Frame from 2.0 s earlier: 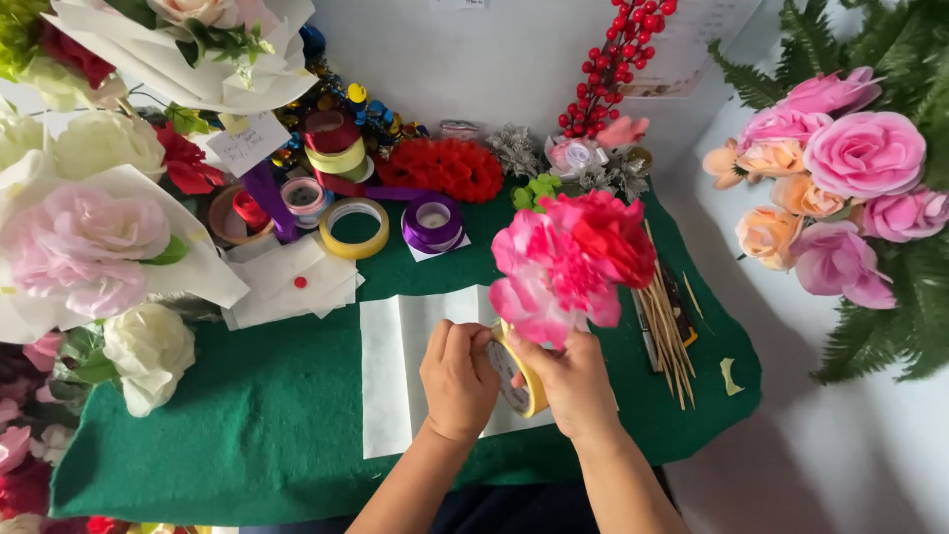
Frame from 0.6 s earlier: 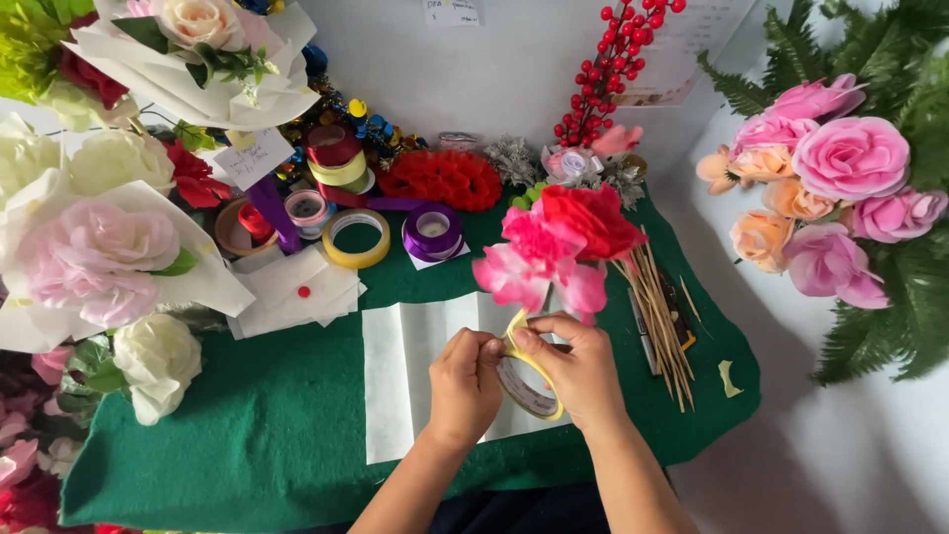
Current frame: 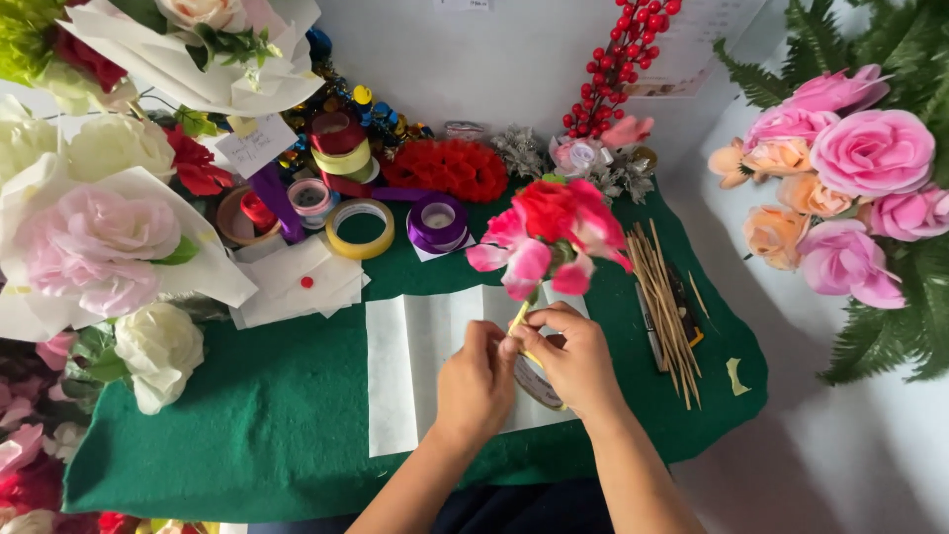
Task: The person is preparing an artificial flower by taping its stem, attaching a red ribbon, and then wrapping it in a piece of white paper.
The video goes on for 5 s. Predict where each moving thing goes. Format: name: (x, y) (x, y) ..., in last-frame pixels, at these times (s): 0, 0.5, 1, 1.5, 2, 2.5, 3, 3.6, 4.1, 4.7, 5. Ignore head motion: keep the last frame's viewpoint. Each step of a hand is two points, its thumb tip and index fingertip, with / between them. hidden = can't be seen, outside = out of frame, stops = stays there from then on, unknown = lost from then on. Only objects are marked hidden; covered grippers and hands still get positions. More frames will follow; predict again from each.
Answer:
pink and red artificial flower bunch: (549, 242) (538, 235) (582, 243) (591, 256) (557, 260) (547, 259) (528, 254) (527, 253) (542, 242) (549, 237) (552, 236)
pale yellow masking tape roll: (540, 378) (531, 377) (544, 374) (539, 367) (539, 350) (538, 365) (540, 373) (538, 374) (544, 380) (552, 382) (559, 383)
small metal cutter blade: hidden hidden hidden hidden hidden (601, 350) (601, 350) (601, 350) (593, 350) (598, 332) (549, 343)
left hand: (512, 338)/(498, 345) (496, 345)/(495, 366) (514, 341)/(511, 349) (511, 351)/(502, 390) (509, 343)/(504, 355) (504, 336)/(521, 351) (503, 347)/(506, 366) (503, 348)/(508, 365) (509, 337)/(522, 347) (552, 356)/(526, 326) (560, 360)/(549, 318)
right hand: (515, 330)/(516, 330) (509, 334)/(516, 340) (519, 326)/(529, 336) (521, 343)/(515, 341) (517, 348)/(509, 335) (519, 370)/(514, 341) (532, 379)/(538, 385) (533, 363)/(524, 336) (600, 358)/(600, 350) (599, 329)/(600, 331) (567, 326)/(555, 343)

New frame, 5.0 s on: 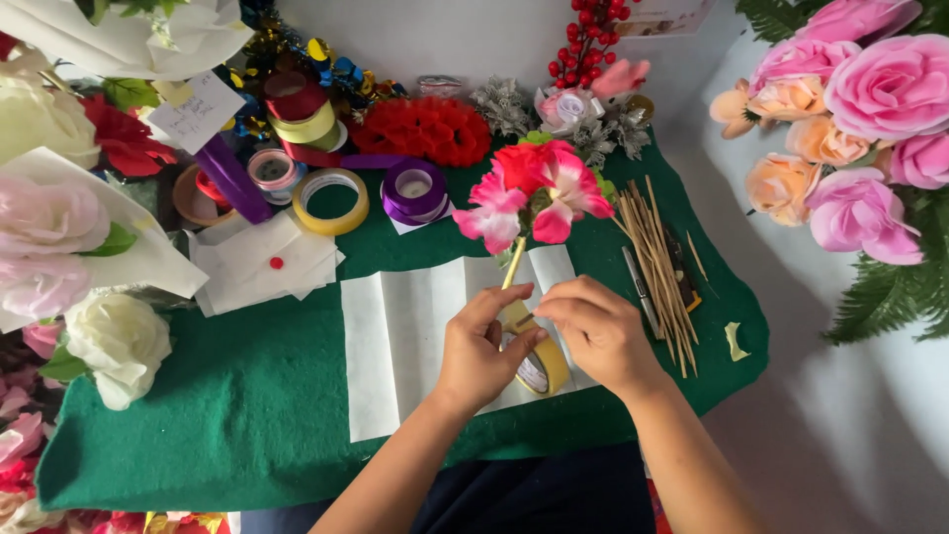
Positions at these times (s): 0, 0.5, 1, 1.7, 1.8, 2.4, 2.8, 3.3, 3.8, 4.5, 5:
pink and red artificial flower bunch: (531, 200) (534, 202) (529, 197) (539, 201) (541, 199) (533, 202) (524, 196) (508, 190) (541, 191) (585, 206) (564, 225)
pale yellow masking tape roll: (540, 360) (537, 362) (538, 363) (544, 366) (545, 368) (542, 368) (536, 345) (556, 320) (563, 309) stops
small metal cutter blade: (525, 320) (513, 309) (560, 286) (559, 303) (559, 305) (559, 318) hidden hidden hidden hidden hidden
left hand: (543, 334)/(530, 290) (542, 333)/(529, 287) (535, 336)/(527, 289) (549, 340)/(539, 287) (553, 341)/(541, 287) (548, 347)/(533, 291) (537, 349)/(522, 293) (493, 356)/(522, 305) (482, 316)/(481, 307) (502, 349)/(491, 392) (513, 342)/(501, 385)
right hand: (546, 299)/(534, 319) (537, 301)/(517, 308) (593, 276)/(570, 290) (554, 304)/(524, 311) (555, 305)/(527, 310) (569, 312)/(569, 306) (538, 353)/(538, 321) (552, 316)/(544, 311) (499, 305)/(501, 299) (516, 333)/(528, 324) (509, 310)/(509, 294)

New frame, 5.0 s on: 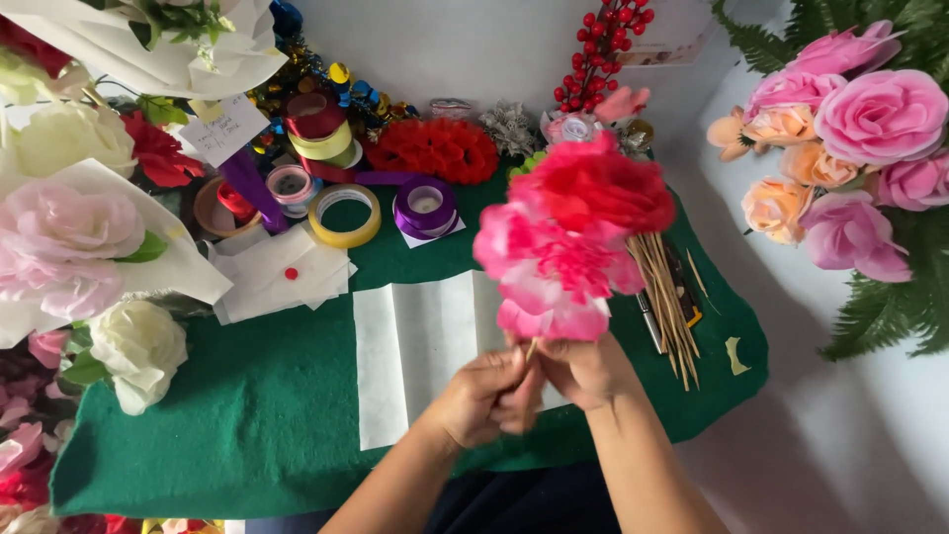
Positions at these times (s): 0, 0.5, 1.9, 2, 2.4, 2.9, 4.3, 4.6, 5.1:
pink and red artificial flower bunch: (574, 242) (550, 258) (440, 247) (468, 241) (499, 246) (528, 284) (498, 291) (496, 258) (537, 271)
pale yellow masking tape roll: (572, 322) (572, 322) (612, 244) (606, 244) stops
left hand: (524, 354)/(512, 396) (498, 319)/(503, 314) (457, 330)/(474, 337) (464, 328)/(477, 336) (474, 315)/(483, 305) (479, 290)/(486, 287) (480, 332)/(469, 308) (506, 308)/(495, 315) (495, 315)/(487, 312)
right hand: (521, 323)/(520, 307) (520, 302)/(522, 283) (597, 273)/(617, 267) (592, 270)/(606, 265) (518, 323)/(511, 319) (504, 320)/(498, 321) (595, 386)/(577, 397) (537, 318)/(518, 336) (524, 290)/(499, 313)

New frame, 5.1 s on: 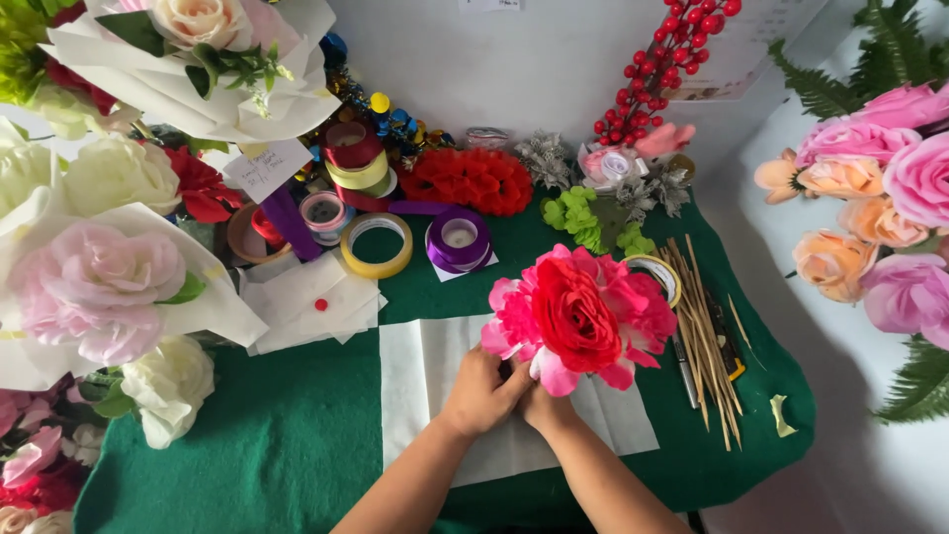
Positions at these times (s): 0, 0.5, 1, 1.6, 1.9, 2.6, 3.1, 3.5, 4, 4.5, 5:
pink and red artificial flower bunch: (578, 319) (669, 258) (669, 276) (649, 277) (562, 244) (511, 246) (511, 246) (515, 243) stops
left hand: (534, 365)/(525, 360) (476, 316)/(475, 323) (450, 271)/(451, 278) (454, 273)/(455, 281) (455, 274)/(456, 283) (457, 279)/(459, 286) stops
right hand: (563, 337)/(535, 358) (558, 329)/(535, 354) (543, 332)/(537, 322) (535, 337)/(526, 329) (528, 344)/(513, 342) (499, 360)/(490, 355) stops

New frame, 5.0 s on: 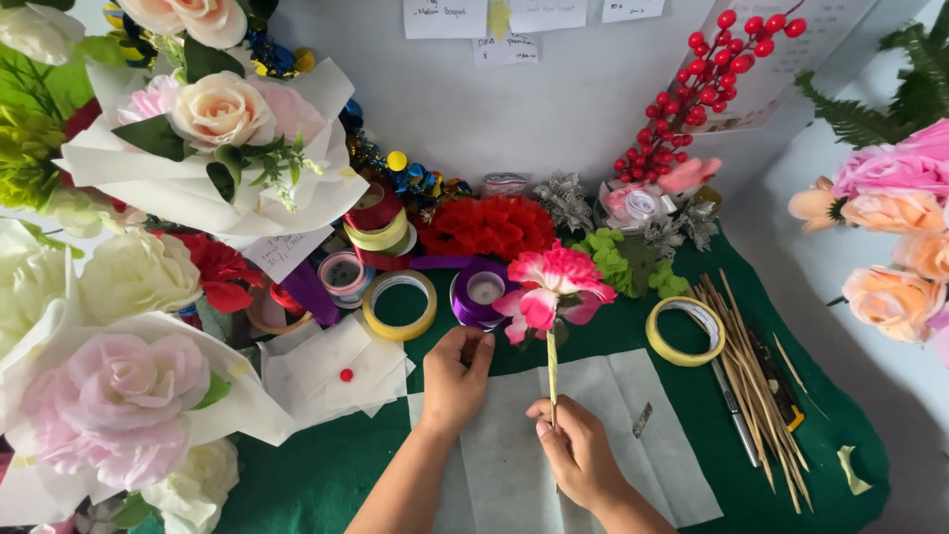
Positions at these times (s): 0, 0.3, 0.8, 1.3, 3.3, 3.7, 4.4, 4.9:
pink and red artificial flower bunch: (553, 297) (552, 296) (550, 295) (550, 296) (518, 465) (509, 475) stops
left hand: (488, 339)/(487, 349) (488, 339)/(489, 347) (489, 340)/(490, 347) (489, 339)/(489, 349) (472, 325)/(460, 308) (465, 324)/(458, 310) (469, 324)/(471, 327) (479, 331)/(480, 331)
right hand: (541, 420)/(530, 419) (540, 420)/(530, 419) (540, 420)/(529, 419) (540, 420)/(529, 419) (609, 527)/(596, 525) (638, 494)/(631, 469) (478, 267)/(483, 267) (369, 216)/(383, 215)

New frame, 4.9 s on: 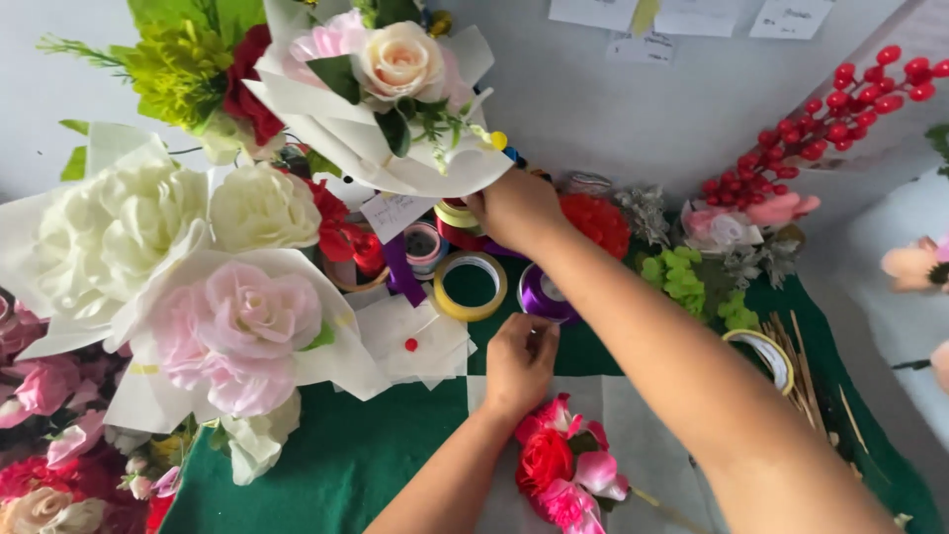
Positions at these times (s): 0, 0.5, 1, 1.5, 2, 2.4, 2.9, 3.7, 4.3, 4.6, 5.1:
dark red ribbon spool: (466, 200) (509, 196) (541, 302) (548, 334) (549, 375) (551, 450) (490, 479) outside outside (429, 504) (476, 505)
left hand: (553, 328)/(552, 329) (551, 327)/(552, 329) (511, 305)/(551, 303) (530, 311)/(553, 297) (549, 335)/(578, 337) (556, 395)/(596, 434) (467, 432)/(522, 446) outside (427, 517)/(418, 494) (469, 495)/(413, 474) outside/(538, 533)
right hand: (469, 195)/(479, 196) (514, 211)/(514, 193) (563, 327)/(552, 314) (568, 362)/(558, 346) (587, 385)/(581, 336) (619, 443)/(597, 417) (673, 502)/(665, 466) (657, 474)/(651, 460) (674, 490)/(662, 493) (649, 507)/(647, 496) outside/(687, 515)

